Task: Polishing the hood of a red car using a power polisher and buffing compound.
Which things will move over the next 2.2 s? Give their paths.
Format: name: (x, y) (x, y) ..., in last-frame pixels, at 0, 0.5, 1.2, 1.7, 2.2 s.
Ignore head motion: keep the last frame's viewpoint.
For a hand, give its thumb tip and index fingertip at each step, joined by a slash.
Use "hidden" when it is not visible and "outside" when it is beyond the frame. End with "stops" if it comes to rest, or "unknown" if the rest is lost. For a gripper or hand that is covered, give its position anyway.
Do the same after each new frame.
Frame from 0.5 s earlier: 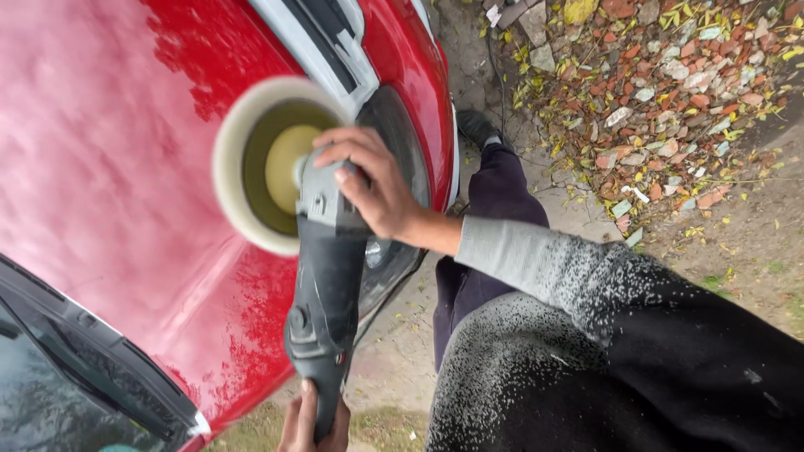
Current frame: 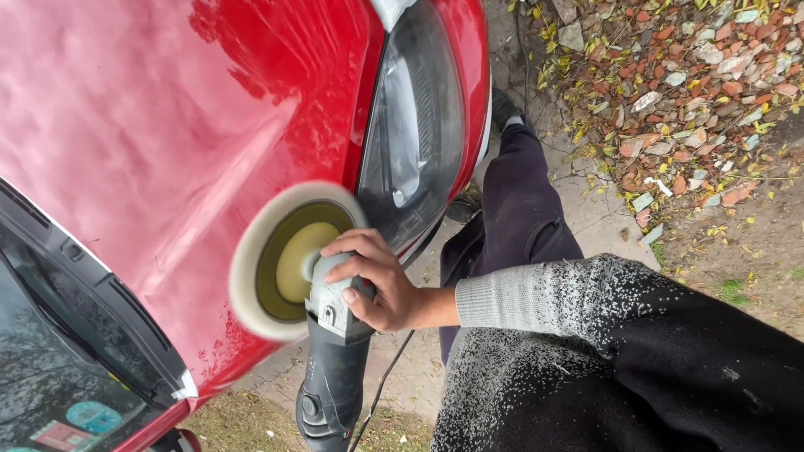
gray power polisher with round pad: (329, 314) (337, 282) (440, 98) (374, 303) (439, 333)
right hand: (344, 292)/(334, 277) (370, 249)/(353, 238) (499, 20)/(462, 14) (383, 298)/(369, 277) (387, 373)/(379, 356)

